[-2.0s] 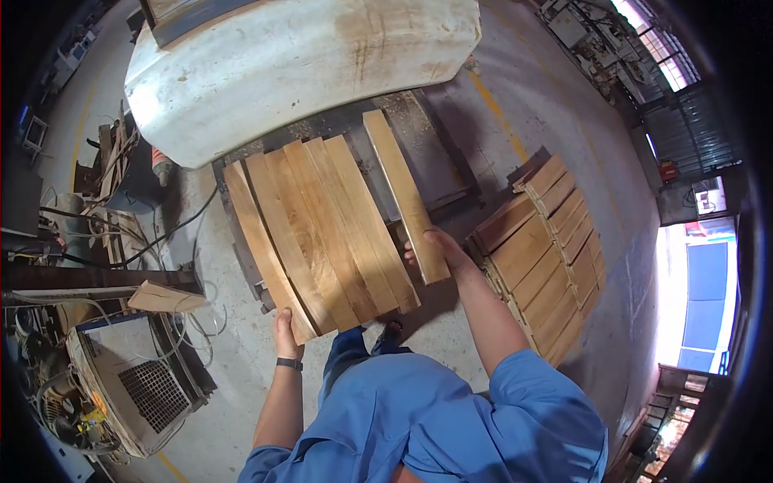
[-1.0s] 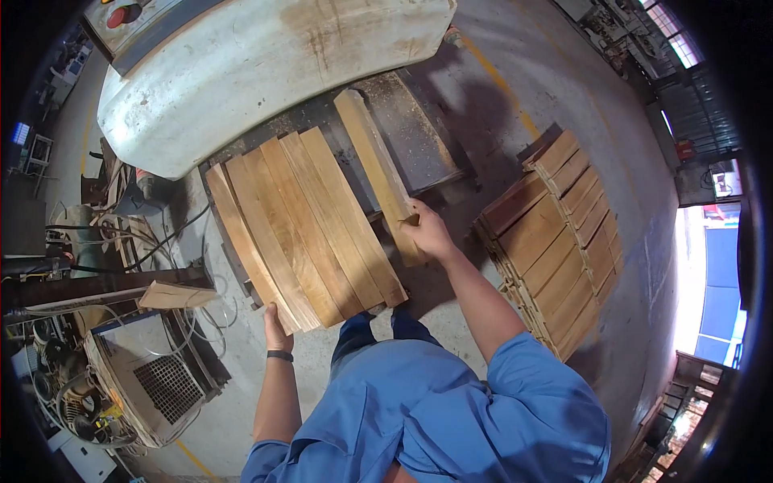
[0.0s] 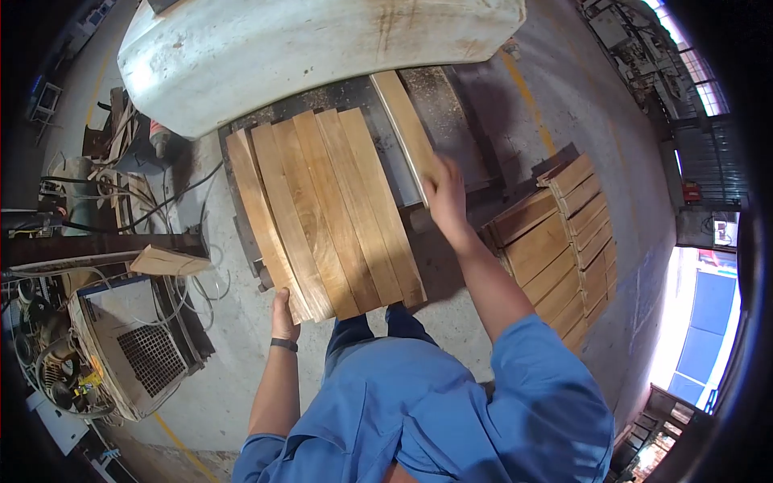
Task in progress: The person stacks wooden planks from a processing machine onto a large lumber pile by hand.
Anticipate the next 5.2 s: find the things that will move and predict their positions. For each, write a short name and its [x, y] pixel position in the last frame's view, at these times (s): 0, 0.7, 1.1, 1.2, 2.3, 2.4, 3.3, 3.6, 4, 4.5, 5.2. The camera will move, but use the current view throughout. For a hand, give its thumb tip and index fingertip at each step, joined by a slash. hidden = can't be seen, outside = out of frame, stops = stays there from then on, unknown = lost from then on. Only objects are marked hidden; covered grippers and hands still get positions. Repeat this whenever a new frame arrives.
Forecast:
light wooden plank: [405, 130] [395, 98] [395, 98] [395, 98] hidden hidden hidden hidden hidden hidden hidden
light wooden plank: [384, 205] [389, 204] [409, 196] [403, 202] [420, 192] [412, 186] [376, 115] stops
light wooden plank: [360, 208] [367, 207] [385, 196] [380, 201] [367, 207] [367, 207] [367, 207] [378, 193] [390, 186] [383, 192] [356, 171]
right hand: [424, 184]/[436, 159] [410, 258]/[420, 253] [430, 257]/[432, 248] [419, 251]/[433, 241] [449, 226]/[418, 242] [438, 219]/[413, 228] [396, 262]/[404, 256] [424, 276]/[435, 249] [453, 267]/[450, 244] [423, 279]/[435, 246] [396, 257]/[382, 238]

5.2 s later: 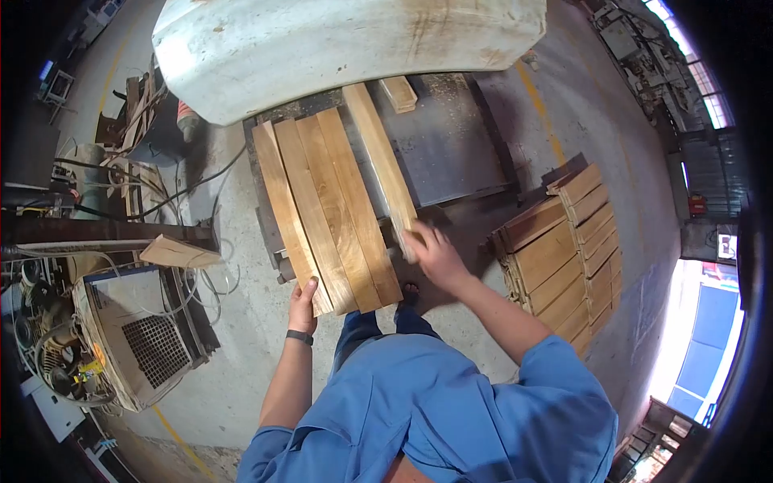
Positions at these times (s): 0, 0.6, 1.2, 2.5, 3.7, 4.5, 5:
light wooden plank: [380, 169] [361, 114] stops
light wooden plank: [286, 220] [284, 220] [274, 252] [478, 197] [394, 101] [389, 93] [389, 93]
light wooden plank: [332, 213] [332, 213] [343, 212] [342, 213] [342, 213] [346, 212] [381, 215]
light wooden plank: [356, 206] [357, 206] [365, 204] [364, 206] [364, 206] [374, 205] [405, 208]
left hand: [312, 280]/[313, 273] [313, 279]/[314, 272] [277, 297]/[312, 290] [469, 246]/[462, 244] [338, 279]/[327, 278] [354, 285]/[348, 288] [329, 282]/[331, 285]
right hand: [418, 253]/[406, 234] [370, 269]/[375, 260] [376, 269]/[385, 253] [467, 290]/[481, 244] [394, 139]/[407, 120] [393, 289]/[405, 275] [425, 275]/[429, 264]

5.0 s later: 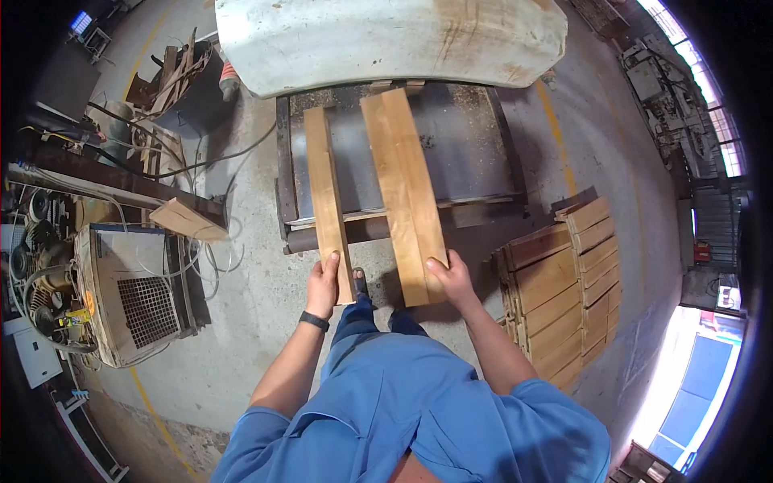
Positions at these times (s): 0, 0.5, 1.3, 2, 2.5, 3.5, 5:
light wooden plank: [326, 203] [320, 188] [336, 187] [338, 190] [338, 191] [385, 180] [374, 107]
light wooden plank: [394, 199] [409, 189] [407, 193] [396, 170] [390, 185] [406, 183] [394, 109]
light wooden plank: [417, 196] [449, 175] [463, 175] [463, 175] [463, 175] [431, 178] [418, 110]
left hand: [334, 254]/[336, 260] [329, 257]/[311, 250] [336, 254]/[321, 248] [347, 260]/[335, 253] [350, 261]/[339, 253] [409, 276]/[396, 234] [403, 137]/[418, 121]
right hand: [427, 261]/[432, 254] [453, 233]/[468, 234] [417, 265]/[416, 262] [426, 253]/[426, 227] [409, 261]/[414, 234] [442, 269]/[448, 225] [436, 157]/[450, 128]

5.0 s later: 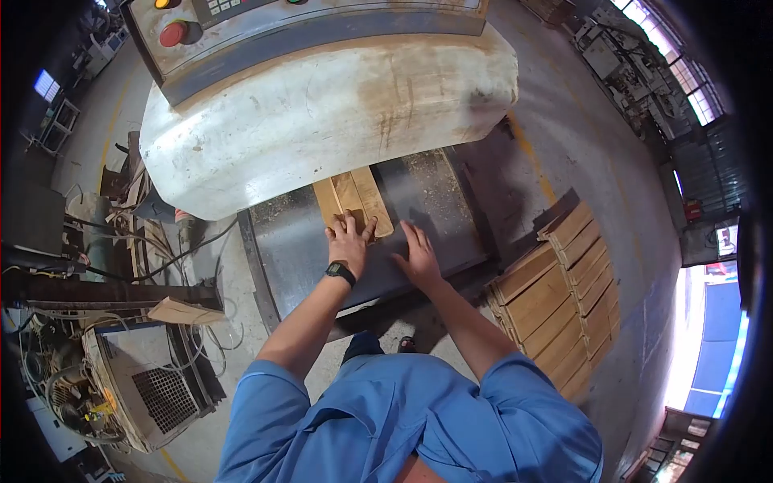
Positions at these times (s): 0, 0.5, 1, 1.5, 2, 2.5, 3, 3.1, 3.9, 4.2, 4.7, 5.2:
left hand: [360, 240]/[372, 218] [353, 219]/[363, 200] [449, 282]/[466, 261] outside/[458, 482] outside outside outside outside unknown
right hand: [396, 255]/[405, 222] [461, 323]/[471, 310] [468, 408]/[477, 400] outside outside outside unknown

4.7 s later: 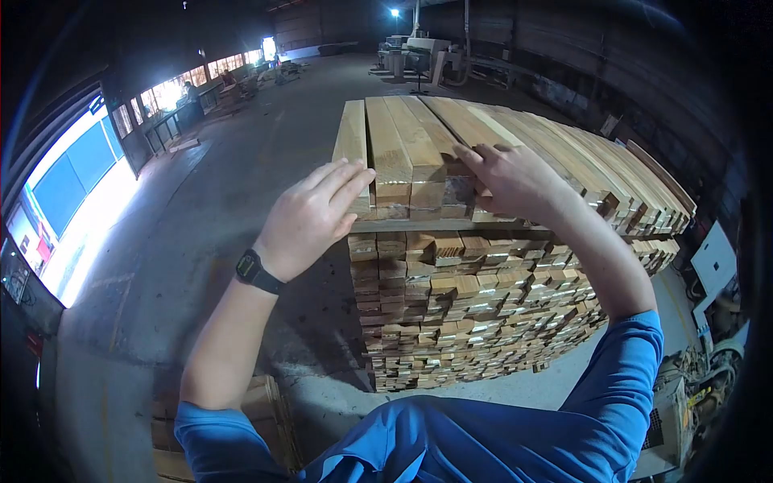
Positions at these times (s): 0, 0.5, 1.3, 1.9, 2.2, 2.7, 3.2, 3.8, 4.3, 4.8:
light wooden plank: [351, 135] [352, 134] [352, 131] [351, 128] [349, 159] [345, 186] [346, 184] [360, 257] [352, 376] outside
light wooden plank: [385, 139] [382, 129] [381, 126] [379, 124] [382, 150] [388, 175] [383, 180] [400, 248] [405, 370] outside
light wooden plank: [413, 136] [410, 127] [408, 126] [406, 125] [413, 149] [423, 171] [421, 177] [437, 239] [442, 348] outside
light wooden plank: [437, 133] [442, 134] [467, 126] [435, 133] [446, 153] [458, 167] [456, 174] [474, 229] [484, 334] hidden
bunch of wooden planks: [408, 208] hidden hidden hidden hidden [411, 274] [397, 281] hidden hidden outside
left hand: [347, 214]/[371, 171] [349, 214]/[377, 166] [347, 169]/[382, 91] [342, 218]/[366, 159] [353, 261]/[387, 240] [265, 198]/[321, 217] [329, 184]/[364, 190] [362, 345]/[367, 292] [418, 477]/[386, 416] outside
right hand: [478, 201]/[466, 145] [392, 203]/[374, 157] [401, 153]/[379, 96] [388, 199]/[370, 154] [401, 260]/[370, 204] [512, 198]/[512, 170] [503, 193]/[474, 200] [534, 314]/[472, 300] [546, 337]/[489, 340] outside

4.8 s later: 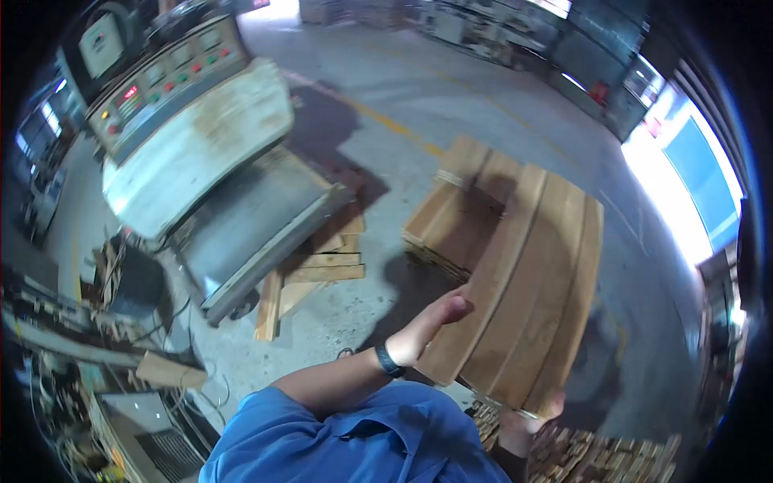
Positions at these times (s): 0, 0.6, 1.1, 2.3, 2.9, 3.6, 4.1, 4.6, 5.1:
light wooden plank: [493, 275] [233, 260] [218, 265] stops
light wooden plank: [527, 284] [250, 246] [230, 251] [230, 251] [230, 251] [235, 248] [238, 228] [271, 220] [250, 218]
light wooden plank: [553, 293] [265, 235] [241, 239] [241, 239] [241, 239] [246, 235] [251, 218] [294, 205] [290, 188]
light wooden plank: [580, 304] [261, 214] [241, 210] [236, 176] [225, 170] [225, 170] hidden hidden hidden
bunch of wooden planks: [495, 405] [296, 302] [228, 238] stops
left hand: [461, 297]/[480, 294] [232, 283]/[250, 279] [228, 292]/[232, 292] [228, 291]/[228, 291] [229, 291]/[230, 294] [225, 288]/[226, 291] [244, 240]/[241, 244] [259, 230]/[278, 229] [244, 221]/[254, 205]
right hand: [564, 401]/[545, 354] [306, 246]/[291, 256] [271, 246]/[273, 252] [267, 206]/[256, 190] [246, 236]/[247, 213] [257, 255]/[266, 254] [255, 238]/[259, 241] [308, 207]/[297, 226] [309, 192]/[285, 196]

